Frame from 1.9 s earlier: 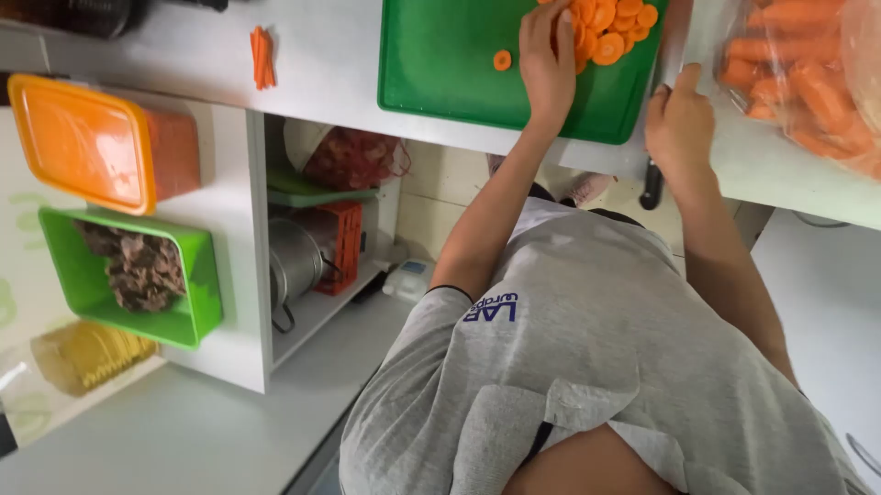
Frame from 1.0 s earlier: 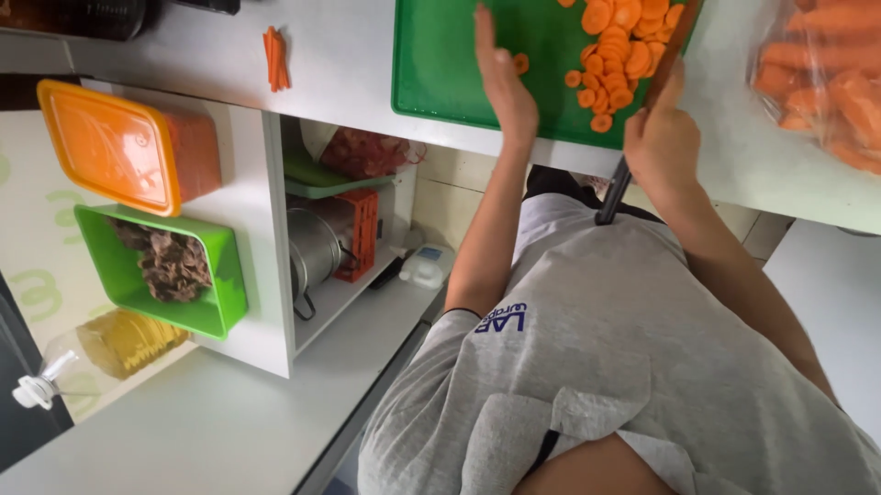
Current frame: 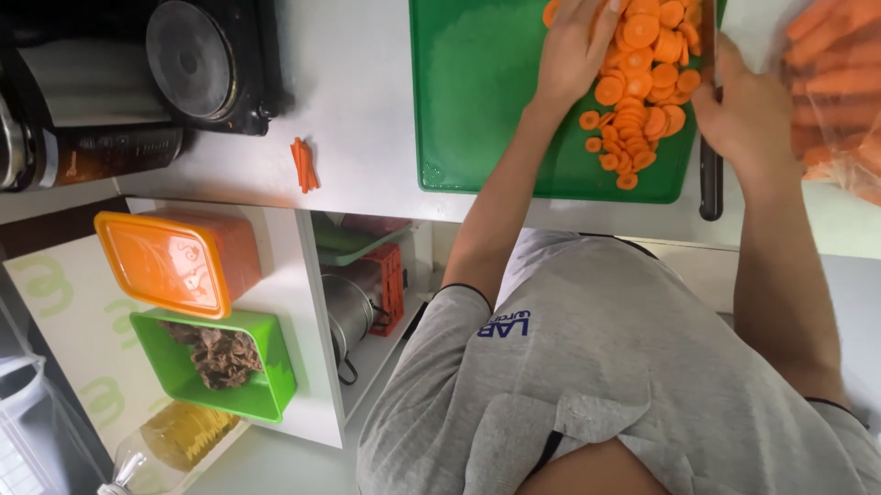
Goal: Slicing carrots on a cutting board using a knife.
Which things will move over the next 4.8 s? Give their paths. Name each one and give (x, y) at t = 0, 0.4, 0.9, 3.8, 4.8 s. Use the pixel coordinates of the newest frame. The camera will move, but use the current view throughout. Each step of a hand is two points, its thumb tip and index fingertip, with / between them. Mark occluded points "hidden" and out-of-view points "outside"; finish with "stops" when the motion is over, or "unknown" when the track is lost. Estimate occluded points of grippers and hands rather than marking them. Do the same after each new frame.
black-handled kitchen knife: (710, 76) (699, 78) (728, 83) (737, 200) (591, 149)
pile of round carrot slices: (643, 76) (657, 72) (653, 78) (595, 97) (595, 97)
peeled carrot: hidden hidden hidden (518, 14) (495, 111)
peeled carrot: hidden hidden hidden (510, 71) (370, 107)
left hand: (611, 5)/outside (643, 24)/outside (592, 16)/outside (531, 30)/outside (498, 132)/(512, 115)
right hand: (710, 84)/(724, 35) (692, 98)/(709, 36) (726, 93)/(743, 38) (732, 223)/(755, 179) (585, 188)/(599, 147)

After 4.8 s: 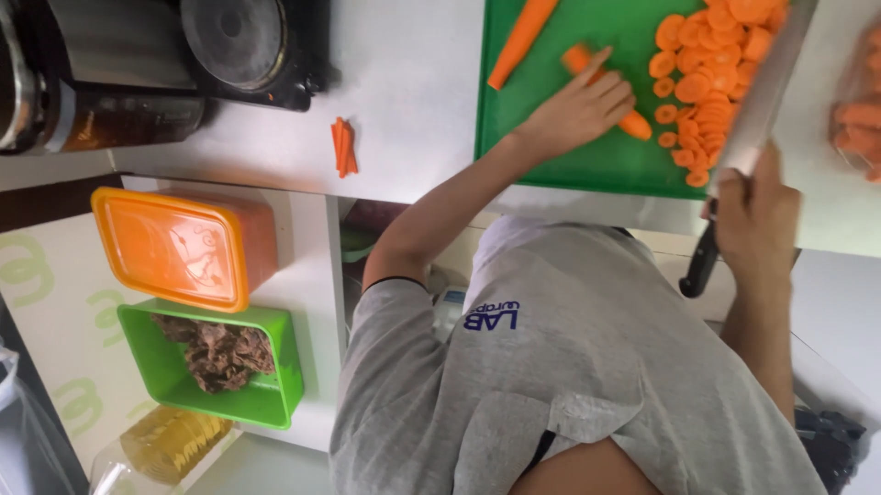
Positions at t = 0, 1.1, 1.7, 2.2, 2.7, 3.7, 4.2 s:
black-handled kitchen knife: (750, 131) (627, 119) (629, 121) (630, 123) (627, 125) (628, 132) (628, 114)
peeled carrot: (607, 92) (558, 113) stops
left hand: (607, 115)/(627, 98) (586, 121)/(602, 90) (588, 124)/(605, 94) stops
right hand: (738, 173)/(759, 129) (632, 153)/(645, 140) (633, 147)/(645, 138) (631, 154)/(644, 146) (629, 150)/(647, 151) (628, 158)/(647, 149) (625, 130)/(643, 124)

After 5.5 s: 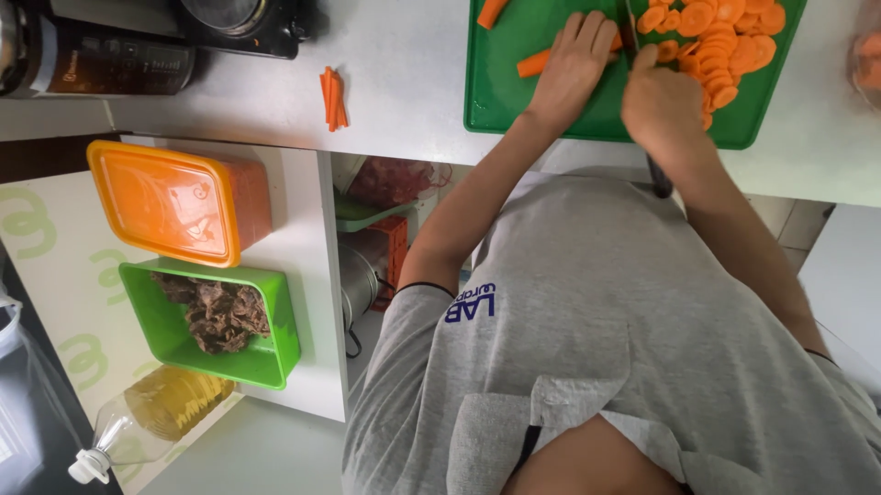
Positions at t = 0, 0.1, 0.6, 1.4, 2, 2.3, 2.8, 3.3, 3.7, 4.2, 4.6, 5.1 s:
black-handled kitchen knife: (635, 52) (641, 54) (637, 58) (619, 63) (619, 82) (659, 77) (638, 84) (639, 70) (630, 68) (630, 77) (634, 86) (662, 78)
peeled carrot: (570, 54) (568, 57) (573, 57) (560, 58) (542, 61) (559, 64) (579, 57) (579, 58) (576, 59) (577, 62) (578, 65) (584, 60)
left hand: (604, 54)/(611, 32) (611, 56)/(610, 34) (612, 61)/(607, 38) (599, 61)/(594, 41) (582, 57)/(575, 29) (591, 65)/(589, 35) (611, 61)/(614, 39) (608, 62)/(613, 37) (607, 64)/(612, 43) (612, 64)/(614, 44) (614, 62)/(610, 48) (621, 68)/(613, 42)
right hand: (640, 86)/(650, 66) (635, 85)/(659, 61) (639, 91)/(650, 77) (626, 102)/(639, 73) (623, 112)/(646, 88) (654, 105)/(677, 100) (645, 119)/(660, 98) (644, 92)/(655, 84) (638, 101)/(647, 86) (638, 114)/(650, 93) (642, 116)/(655, 106) (651, 100)/(676, 94)

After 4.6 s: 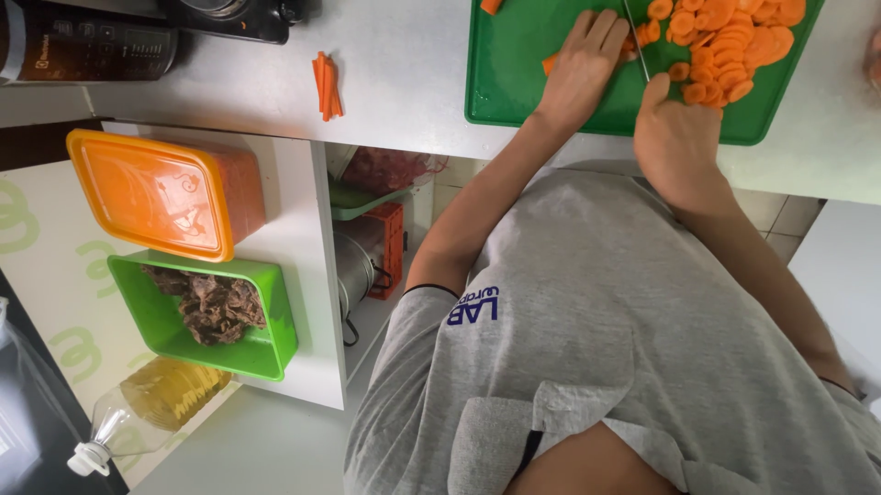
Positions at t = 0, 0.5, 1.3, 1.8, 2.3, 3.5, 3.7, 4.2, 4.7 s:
black-handled kitchen knife: (646, 74) (676, 66) (649, 75) (646, 70) (647, 63) (639, 64) (637, 52) (642, 61) (641, 53)
pile of round carrot slices: (731, 39) (747, 31) (724, 28) stops
left hand: (626, 50)/(622, 34) (633, 57)/(626, 29) (621, 54)/(622, 34) (614, 56)/(617, 36) (615, 54)/(618, 30) (615, 54)/(615, 36) (611, 56)/(615, 35) (607, 46)/(609, 27) (609, 45)/(609, 28)
right hand: (653, 106)/(668, 97) (664, 90)/(690, 83) (658, 118)/(673, 90) (648, 110)/(669, 80) (641, 87)/(671, 59) (647, 102)/(659, 81) (645, 84)/(656, 68) (641, 89)/(663, 84) (639, 77)/(668, 52)

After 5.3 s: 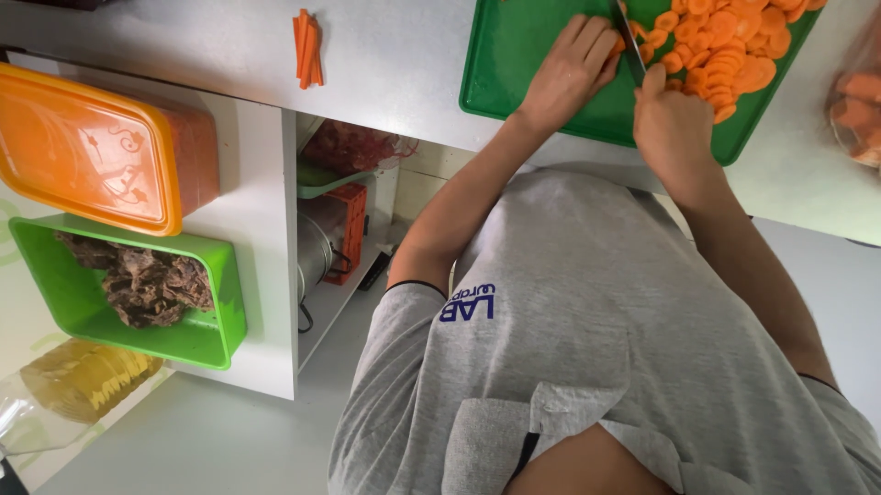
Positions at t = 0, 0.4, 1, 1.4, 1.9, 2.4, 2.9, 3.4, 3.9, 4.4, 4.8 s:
black-handled kitchen knife: (637, 69) (645, 68) (638, 66) (635, 73) (642, 68) (635, 73) (628, 72) (690, 57) (644, 76) (677, 42) (687, 69)
pile of round carrot slices: (727, 48) (727, 48) (727, 48) (727, 48) (727, 48) (727, 48) (727, 48) (729, 35) (727, 36) (745, 31) (740, 40)
peeled carrot: (589, 52) (589, 50) (588, 51) (584, 56) (585, 57) (584, 56) (577, 57) (565, 57) (570, 56) (571, 64) (611, 36)
left hand: (613, 56)/(615, 42) (611, 54)/(614, 32) (610, 55)/(610, 42) (610, 53)/(605, 38) (607, 60)/(603, 42) (605, 56)/(601, 37) (599, 60)/(598, 41) (588, 60)/(581, 44) (589, 64)/(597, 33) (574, 73)/(582, 37) (618, 46)/(622, 6)
right hand: (636, 95)/(658, 87) (646, 97)/(666, 88) (636, 93)/(660, 74) (638, 106)/(660, 97) (638, 99)/(660, 82) (642, 111)/(663, 94) (634, 104)/(653, 94) (676, 78)/(703, 71) (644, 116)/(663, 106) (668, 60)/(701, 45) (675, 105)/(692, 85)

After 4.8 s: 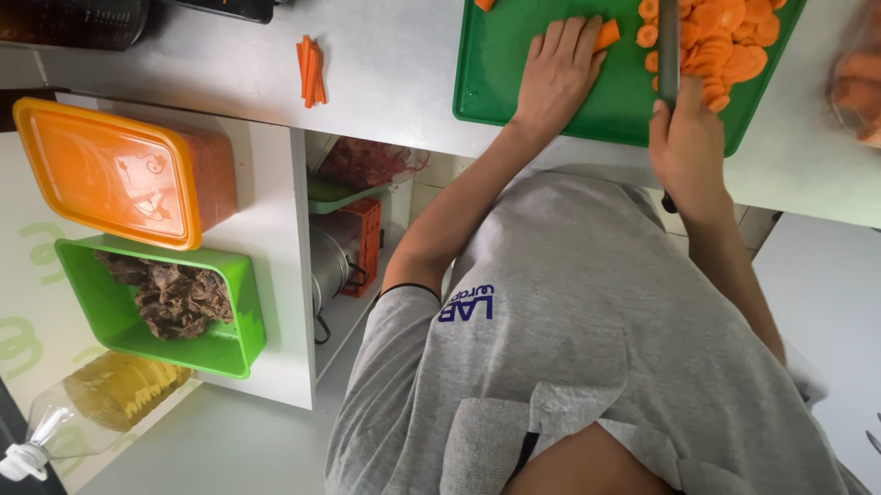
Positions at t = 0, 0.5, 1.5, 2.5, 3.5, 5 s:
black-handled kitchen knife: (668, 71) (632, 67) (628, 54) (624, 48) stops
left hand: (599, 53)/(599, 15) (598, 45)/(600, 10) (592, 51)/(595, 30) (589, 52)/(590, 32) (589, 45)/(590, 22) (591, 54)/(589, 45)
right hand: (659, 107)/(674, 87) (642, 130)/(646, 71) (641, 123)/(638, 56) (637, 112)/(633, 48) (638, 103)/(639, 44) (637, 109)/(631, 52)

